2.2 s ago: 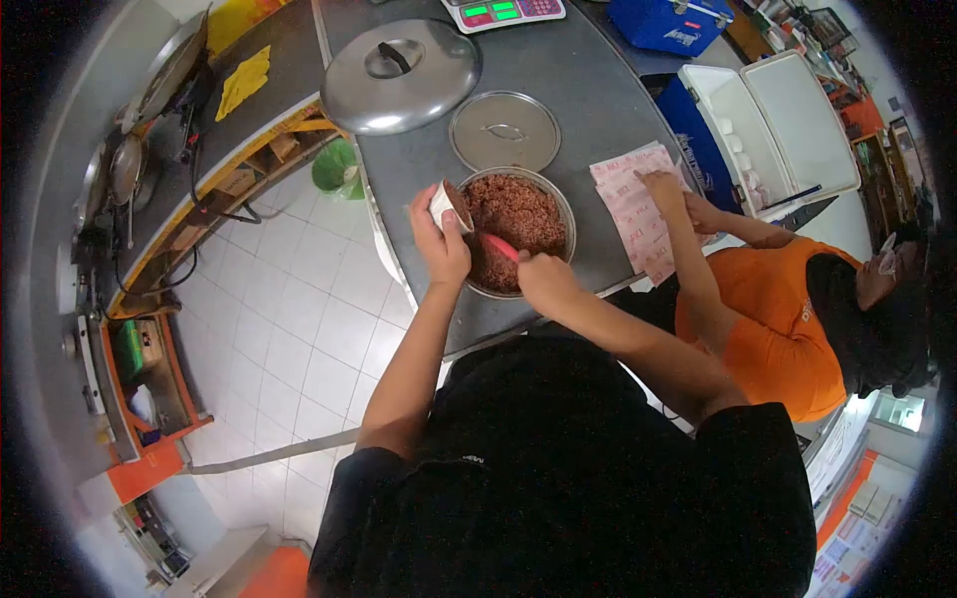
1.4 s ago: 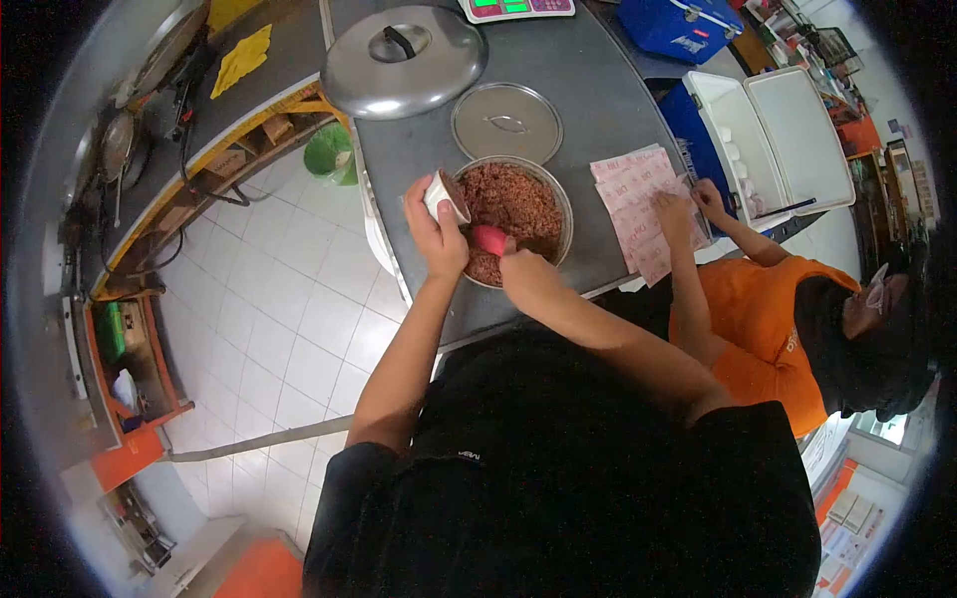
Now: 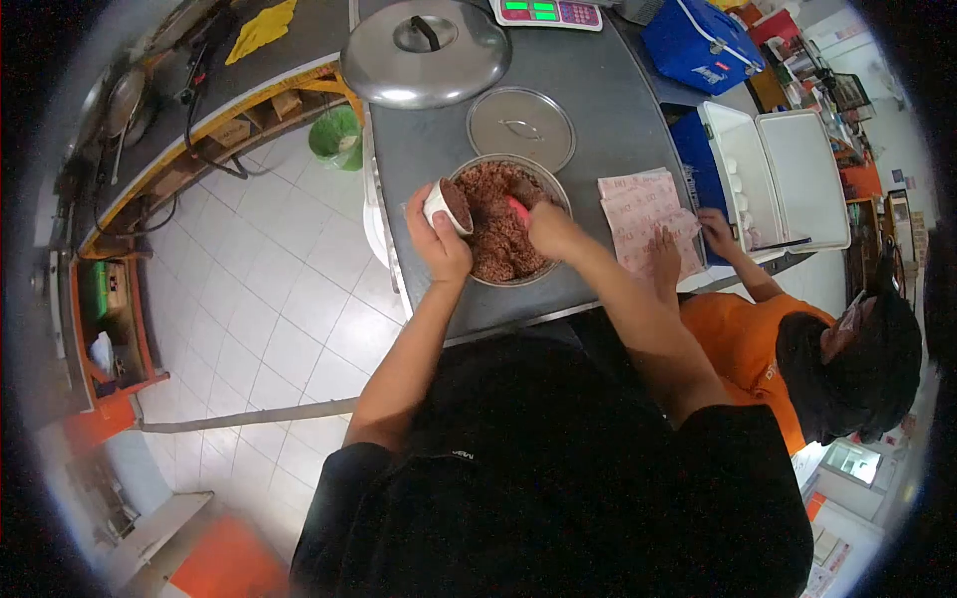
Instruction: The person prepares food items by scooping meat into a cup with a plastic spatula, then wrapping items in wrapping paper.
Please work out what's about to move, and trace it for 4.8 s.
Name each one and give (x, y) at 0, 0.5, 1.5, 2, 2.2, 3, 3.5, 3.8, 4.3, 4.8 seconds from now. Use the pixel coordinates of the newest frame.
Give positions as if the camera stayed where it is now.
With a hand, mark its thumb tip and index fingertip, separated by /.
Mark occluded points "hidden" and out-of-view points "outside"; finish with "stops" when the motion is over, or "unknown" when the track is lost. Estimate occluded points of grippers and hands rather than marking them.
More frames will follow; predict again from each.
small white cup: (449, 206) (450, 204) (455, 190) (529, 189) (630, 217) (610, 203) (470, 328) (456, 307) (430, 254) (522, 229)
pink plastic spatula: (519, 209) (531, 205) (526, 230) (586, 255) (651, 270) (694, 281) (563, 272) (503, 278) (526, 261) (547, 230)
left hand: (440, 210)/(427, 187) (426, 205)/(428, 185) (419, 180)/(437, 168) (496, 165)/(525, 155) (609, 191)/(639, 193) (605, 179)/(608, 168) (449, 304)/(475, 303) (432, 285)/(461, 281) (408, 230)/(425, 224) (508, 204)/(536, 203)
right hand: (532, 221)/(538, 227) (543, 224)/(545, 224) (545, 244)/(549, 244) (609, 283)/(606, 268) (660, 304)/(652, 293) (703, 306)/(698, 305) (591, 291)/(587, 277) (529, 303)/(531, 296) (541, 272)/(543, 274) (572, 263)/(571, 249)

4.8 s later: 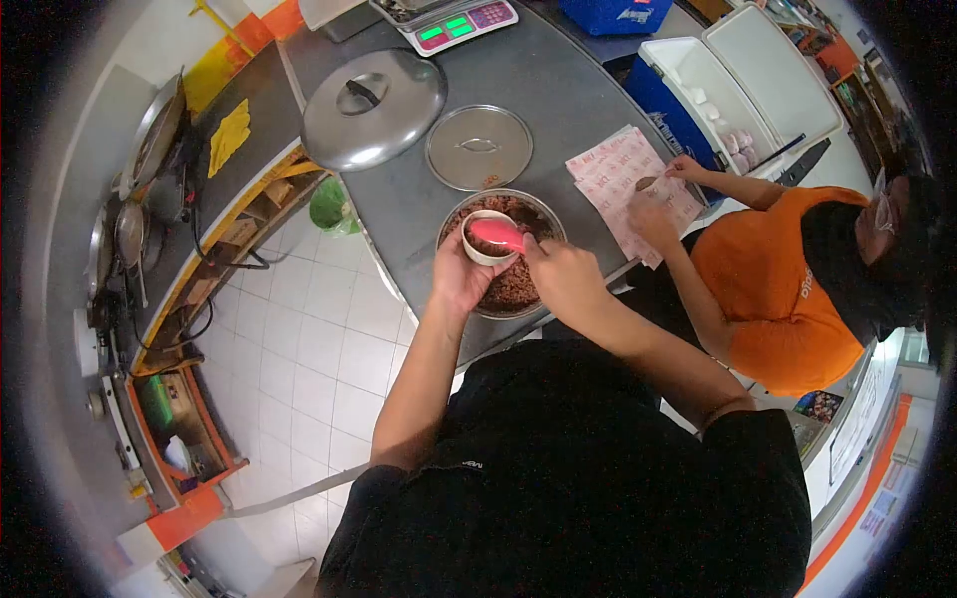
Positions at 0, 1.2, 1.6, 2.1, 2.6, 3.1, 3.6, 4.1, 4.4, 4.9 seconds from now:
small white cup: (487, 241) (411, 279) (441, 311) (435, 293) (483, 260) (483, 262) (481, 256) (475, 260) (471, 262) (463, 252)
pink plastic spatula: (501, 235) (490, 235) (465, 260) (522, 288) (497, 258) (498, 253) (497, 246) (537, 236) (536, 271) (538, 241)
left hand: (466, 223)/(492, 212) (378, 274)/(397, 255) (411, 303)/(437, 291) (402, 285)/(424, 273) (456, 241)/(474, 232) (459, 241)/(474, 231) (492, 247)/(476, 233) (467, 255)/(454, 239) (466, 255)/(450, 237) (445, 246)/(444, 227)
right hand: (534, 256)/(531, 243) (518, 254)/(523, 255) (486, 282)/(490, 283) (540, 291)/(541, 287) (530, 297)/(528, 264) (526, 275)/(524, 281) (517, 267)/(529, 279) (568, 263)/(566, 241) (581, 288)/(558, 261) (571, 260)/(568, 253)

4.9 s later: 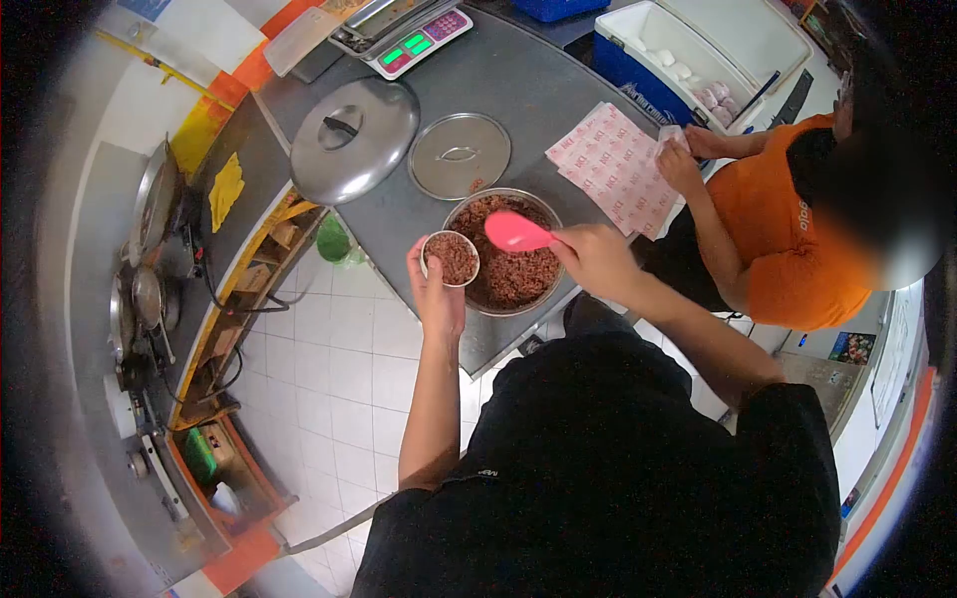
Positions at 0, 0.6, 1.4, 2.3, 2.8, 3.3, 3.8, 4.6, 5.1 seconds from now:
small white cup: (450, 259) (550, 228) (620, 129) (445, 330) (436, 332) (418, 321) (436, 275) (414, 283) (438, 273)
pink plastic spatula: (519, 233) (574, 213) (669, 221) (497, 214) (438, 246) (481, 292) (454, 248) (465, 298) (440, 266)
left hand: (431, 255)/(429, 239) (515, 216)/(536, 199) (641, 141)/(632, 120) (417, 309)/(442, 306) (402, 322)/(424, 305) (386, 318)/(403, 304) (406, 267)/(433, 248) (392, 289)/(390, 272) (406, 263)/(432, 248)
right hand: (554, 245)/(551, 240) (605, 230)/(607, 238) (685, 242)/(679, 252) (525, 228)/(532, 231) (462, 264)/(469, 263) (489, 298)/(498, 297) (483, 261)/(494, 261) (479, 312)/(487, 312) (480, 278)/(471, 262)

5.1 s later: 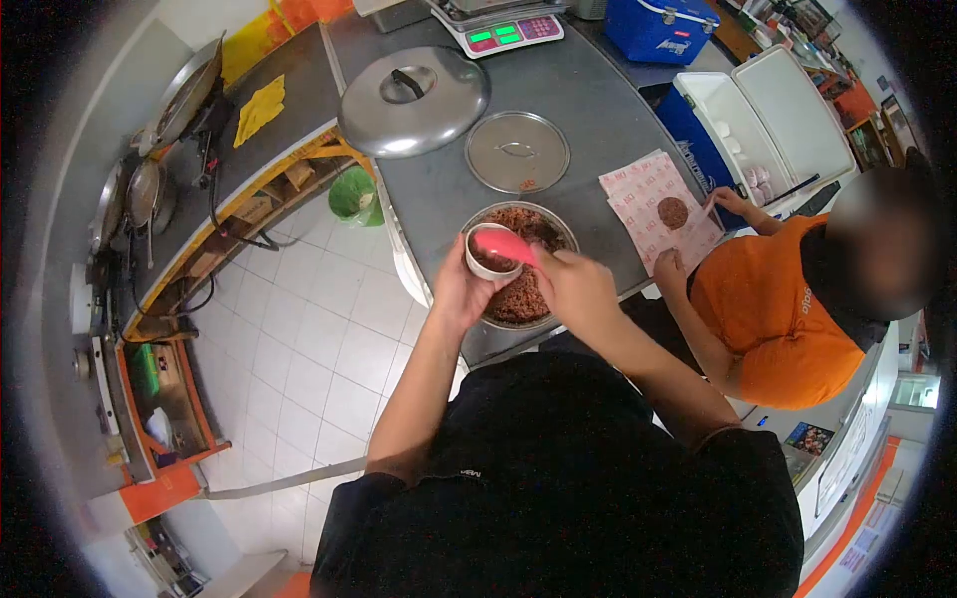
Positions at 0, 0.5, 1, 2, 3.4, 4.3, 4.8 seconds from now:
small white cup: (492, 254) (483, 253) (458, 247) (495, 261) (491, 263) (690, 184) (640, 311)
pink plastic spatula: (507, 247) (520, 256) (500, 266) (506, 261) (499, 249) (615, 291) (621, 342)
left hand: (463, 234)/(493, 228) (460, 237)/(479, 226) (436, 245)/(440, 228) (475, 234)/(499, 234) (482, 249)/(484, 230) (650, 132)/(712, 146) (625, 272)/(647, 289)
right hand: (544, 271)/(538, 253) (541, 272)/(553, 279) (516, 290)/(523, 291) (537, 297)/(532, 268) (526, 281)/(520, 282) (615, 320)/(621, 322) (630, 365)/(632, 364)

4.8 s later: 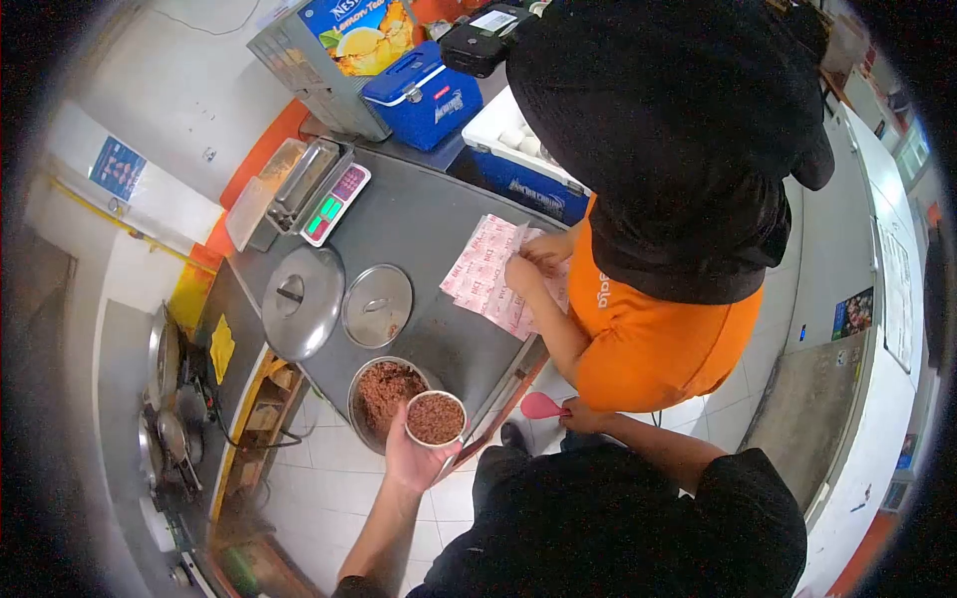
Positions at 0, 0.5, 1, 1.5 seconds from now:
small white cup: (435, 419) (454, 414) (334, 385) hidden
pink plastic spatula: (541, 407) (539, 404) (370, 341) hidden
left hand: (394, 402)/(437, 397) (410, 406)/(453, 391) (306, 386)/(329, 362) (315, 363)/(343, 348)
right hand: (559, 422)/(568, 417) (556, 420)/(564, 413) (400, 369)/(410, 369) (219, 346)/(235, 338)

